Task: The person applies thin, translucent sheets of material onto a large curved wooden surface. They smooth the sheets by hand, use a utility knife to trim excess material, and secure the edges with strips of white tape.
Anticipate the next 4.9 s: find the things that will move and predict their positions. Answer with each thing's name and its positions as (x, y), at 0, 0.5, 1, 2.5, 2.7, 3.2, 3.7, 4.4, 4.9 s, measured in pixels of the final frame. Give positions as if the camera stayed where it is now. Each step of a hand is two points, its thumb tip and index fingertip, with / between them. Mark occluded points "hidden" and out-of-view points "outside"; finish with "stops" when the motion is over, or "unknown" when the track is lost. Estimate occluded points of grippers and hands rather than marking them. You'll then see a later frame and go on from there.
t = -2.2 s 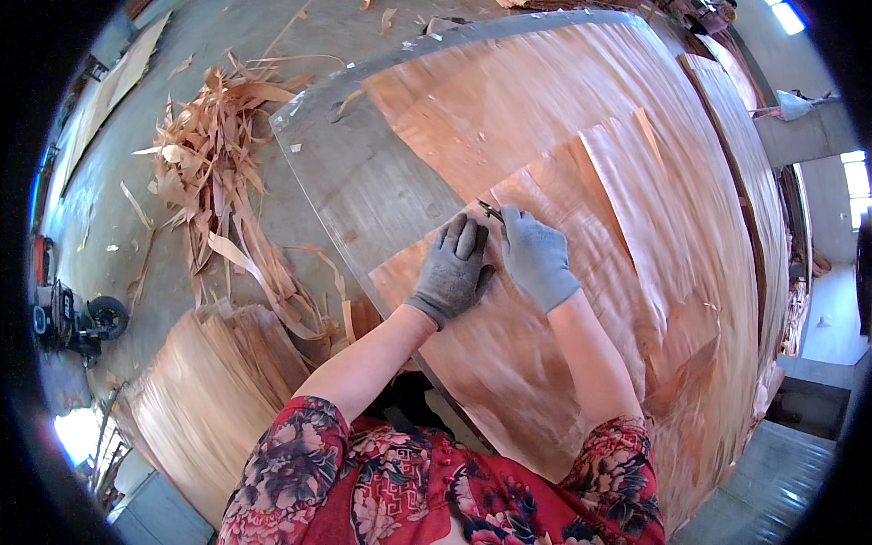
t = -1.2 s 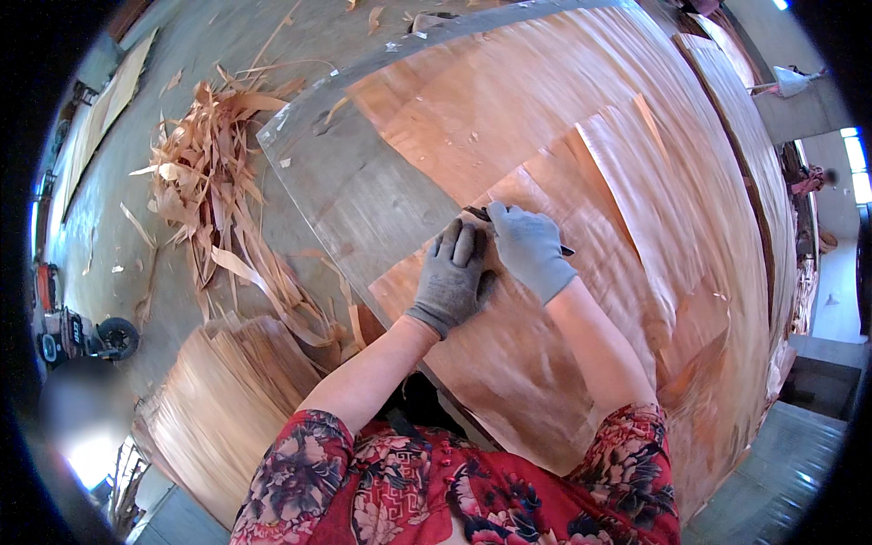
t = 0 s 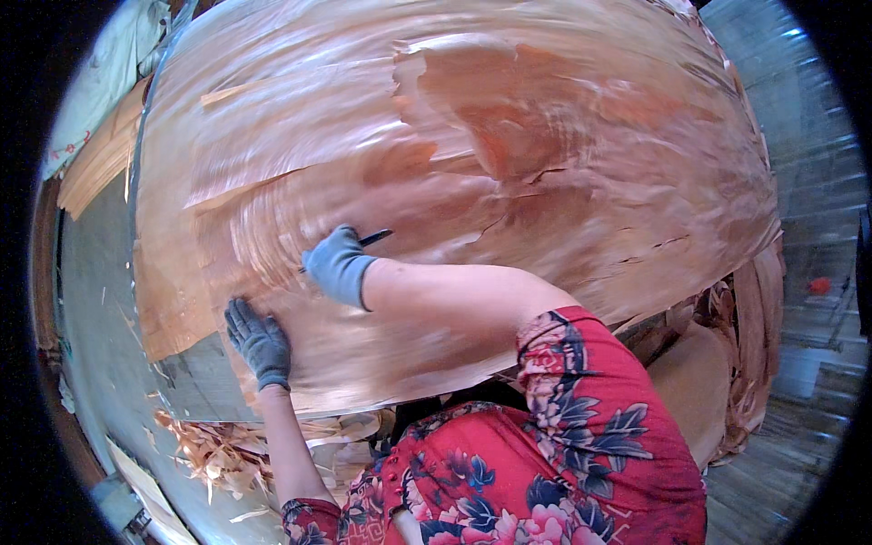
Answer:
black utility knife: (349, 248) (454, 214) (478, 207) (616, 153) (650, 144) (657, 144) (722, 149) (724, 149) (741, 154)
left hand: (267, 318)/(238, 300) (290, 299)/(259, 276) (389, 268)/(357, 235) (489, 208)/(469, 179) (472, 206)/(452, 179) (642, 176)/(629, 150) (625, 186)/(613, 158) (713, 164)/(708, 144) (708, 169)/(702, 147)
right hand: (321, 268)/(319, 263) (420, 230)/(419, 227) (452, 218)/(446, 212) (614, 173)/(606, 168) (649, 161)/(643, 157) (658, 160)/(650, 156) (718, 152)/(716, 151) (725, 156)/(720, 152) (741, 158)/(738, 155)

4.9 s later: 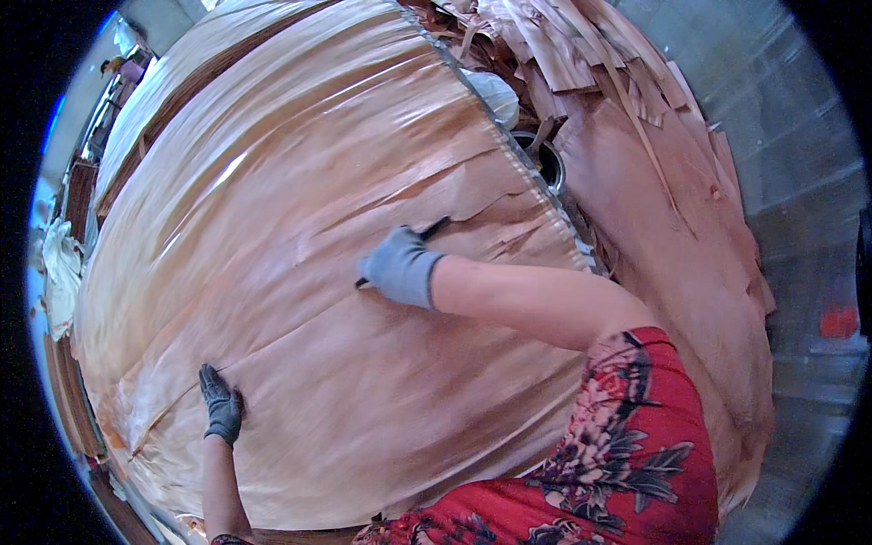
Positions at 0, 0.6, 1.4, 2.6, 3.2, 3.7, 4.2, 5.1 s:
black utility knife: (406, 251) (576, 184) (283, 234) hidden hidden hidden hidden (397, 519)
long veneer strip: (266, 286) (266, 286) (266, 286) (152, 332) (98, 390) (167, 381) (264, 403) (234, 434)
rippled tapered veneer piece: (121, 443) (121, 443) (121, 443) (121, 443) (121, 443) (121, 443) (121, 443) (136, 404)
left hand: (236, 389)/(209, 366) (242, 392)/(214, 369) (261, 370)/(220, 353) (180, 393)/(188, 367) (89, 405)/(84, 400) (181, 403)/(182, 384) (267, 423)/(278, 410) (159, 377)/(171, 357)
right hand: (383, 276)/(379, 271) (566, 188)/(556, 187) (292, 244)/(281, 218) unknown

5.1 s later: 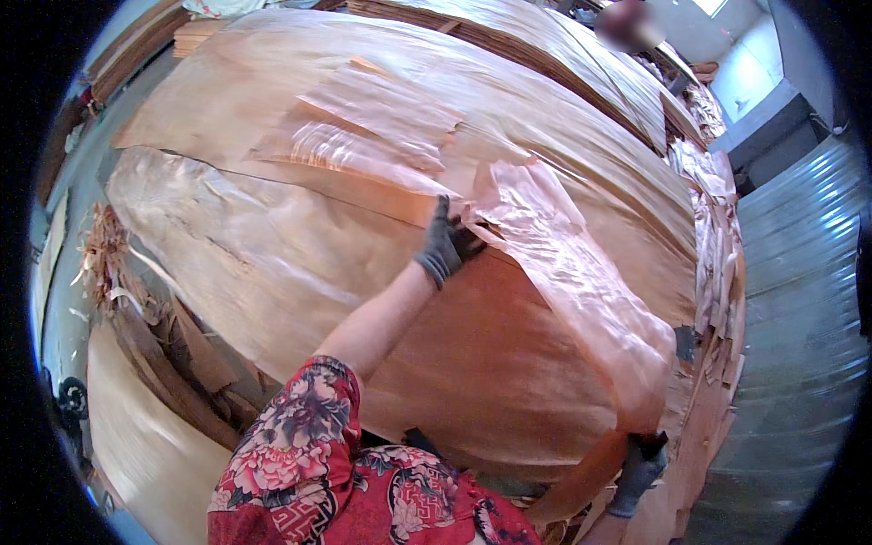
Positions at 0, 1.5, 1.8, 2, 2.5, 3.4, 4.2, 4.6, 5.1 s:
black utility knife: (650, 447) (619, 509) (635, 543) (649, 540) (613, 417) (436, 95) (497, 193) (515, 234) (452, 249)
long veneer strip: (627, 347) (562, 417) (616, 451) (648, 426) (786, 430) (519, 113) (523, 161) stops
rippled tapered veneer piece: (347, 157) (360, 180) (370, 184) (329, 160) (357, 202) (336, 160) (367, 203) (363, 200) (328, 185)
smooth rectangular veneer piece: (384, 109) (384, 109) (384, 109) (384, 109) (400, 133) (377, 128) (399, 147) stops
left hand: (442, 197)/(474, 207) (424, 208)/(429, 208) (402, 189)/(406, 187) (384, 193)/(391, 189) (417, 263)/(410, 265) (427, 282)/(425, 271) (400, 265)/(398, 267) (413, 267)/(407, 273) (418, 265)/(418, 277)
right hand: (634, 439)/(641, 436) (622, 503)/(628, 499) (632, 522)/(637, 521) (657, 520)/(660, 520) (766, 397)/(769, 392) (430, 109)/(437, 95) (486, 203)/(504, 193) (498, 238)/(514, 223) (433, 269)/(445, 240)

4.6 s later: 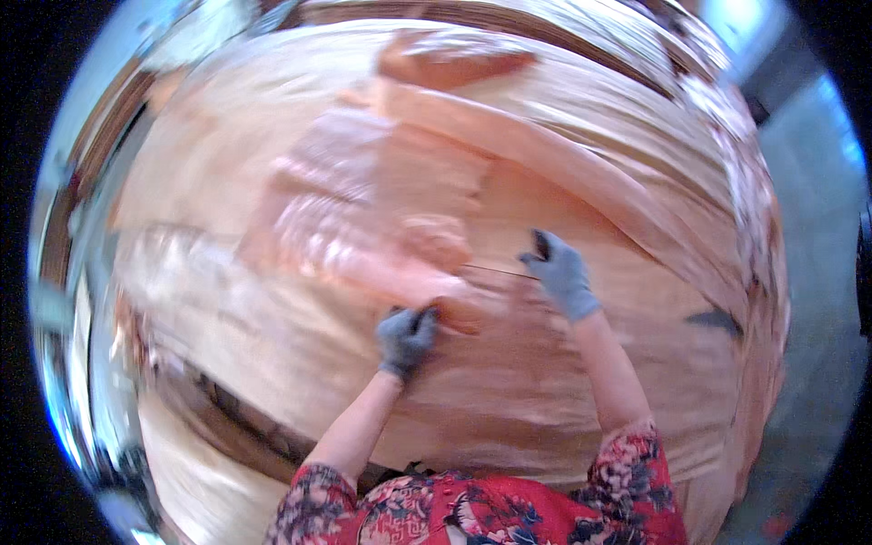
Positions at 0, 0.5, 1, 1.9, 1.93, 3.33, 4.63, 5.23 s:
black utility knife: (541, 247) (471, 286) (468, 303) (390, 233) (390, 232) (594, 412) (656, 203) (662, 241)
long veneer strip: (525, 143) (525, 143) (525, 143) (525, 143) (525, 143) (525, 143) (602, 223) (646, 218)
rippled tapered veneer piece: (354, 259) (329, 255) (305, 276) (303, 311) (294, 310) (428, 384) (561, 317) (589, 333)
smooth rectangular veneer piece: (388, 163) (388, 163) (388, 163) (397, 190) (400, 189) (601, 358) (609, 360) (634, 345)
left hand: (432, 311)/(428, 318) (437, 310)/(440, 321) (342, 274)/(354, 269) (370, 323)/(380, 314) (363, 329)/(370, 317) (373, 367)/(367, 368) (491, 364)/(484, 350) (512, 355)/(506, 362)
right hand: (522, 257)/(537, 232) (454, 312)/(461, 275) (445, 324)/(455, 287) (387, 239)/(398, 228) (385, 237)/(397, 227) (593, 386)/(590, 392) (652, 214)/(657, 205) (656, 178)/(651, 178)

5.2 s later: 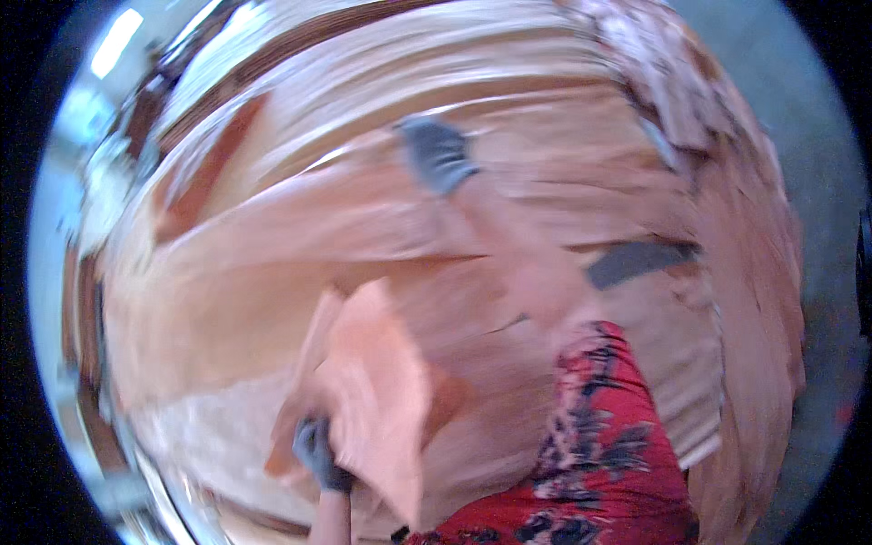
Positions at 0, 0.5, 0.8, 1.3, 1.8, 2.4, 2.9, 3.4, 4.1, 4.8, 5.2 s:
black utility knife: (464, 203) (487, 252) (500, 283) (466, 310) (416, 373) (496, 331) (534, 342) (603, 328) (555, 302) (604, 289) (600, 298)
long veneer strip: (395, 204) (222, 327) (222, 327) (222, 327) (324, 228) (391, 300) (381, 305) (404, 303) (404, 304) (461, 310) (431, 312)
rippled tapered veneer piece: (375, 388) (373, 367) (267, 420) (286, 496) stops
left hand: (325, 427)/(327, 433) (321, 431)/(314, 417) (216, 464)/(205, 452) (262, 401)/(231, 370) (292, 233)/(277, 240) (242, 332)/(237, 312) (270, 377)/(270, 360) (245, 344)/(255, 337) (265, 358)/(265, 342) (246, 339)/(255, 341) (256, 347)/(263, 338)
right hand: (402, 135)/(402, 136) (438, 262)/(434, 262) (481, 245)/(473, 244) (447, 264)/(436, 270) (395, 395)/(395, 365) (494, 288)/(483, 276) (536, 298)/(529, 296) (620, 287)/(611, 283) (556, 303)/(563, 290) (590, 273)/(590, 267) (584, 284)/(585, 278)

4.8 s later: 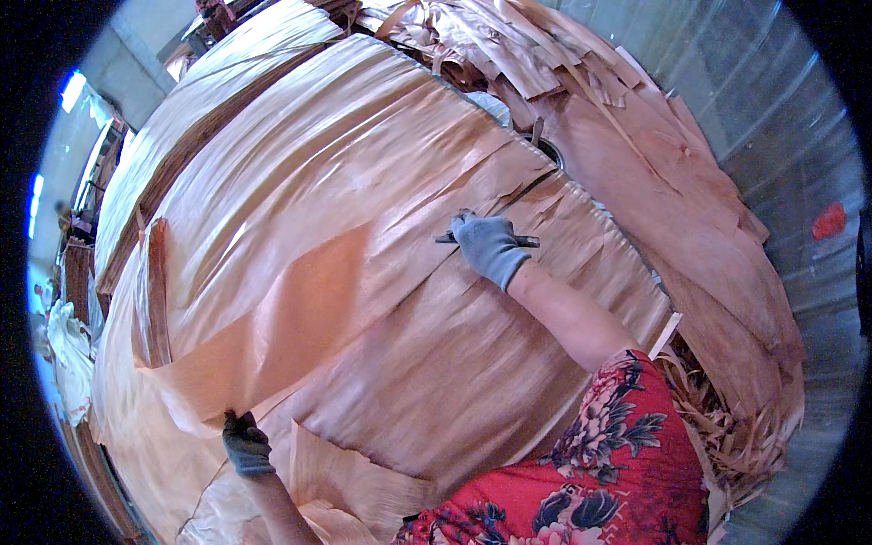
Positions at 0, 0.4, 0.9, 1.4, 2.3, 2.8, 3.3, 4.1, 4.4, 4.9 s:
black utility knife: (485, 240) (483, 248) (455, 252) (448, 244) (450, 238) (448, 236) (357, 331) (334, 348) (361, 342) (426, 285)
long veneer strip: (334, 293) (323, 307) (314, 328) (299, 348) (296, 334) (284, 350) (270, 363) (286, 352) (301, 341) (301, 341)
left hand: (230, 413)/(238, 411) (244, 421)/(247, 412) (249, 420)/(257, 417) (255, 415)/(260, 413) (317, 393)/(312, 398) (308, 358)/(276, 340) (290, 374)/(263, 363) (307, 353)/(261, 360) (306, 370)/(251, 378) (303, 384)/(252, 386)
right hand: (466, 233)/(464, 228) (463, 243)/(462, 238) (428, 260)/(453, 243) (435, 260)/(463, 243) (440, 262)/(466, 233) (441, 258)/(470, 234) (340, 337)/(348, 327) (344, 353)/(347, 345) (351, 358)/(349, 354) (412, 304)/(407, 302)

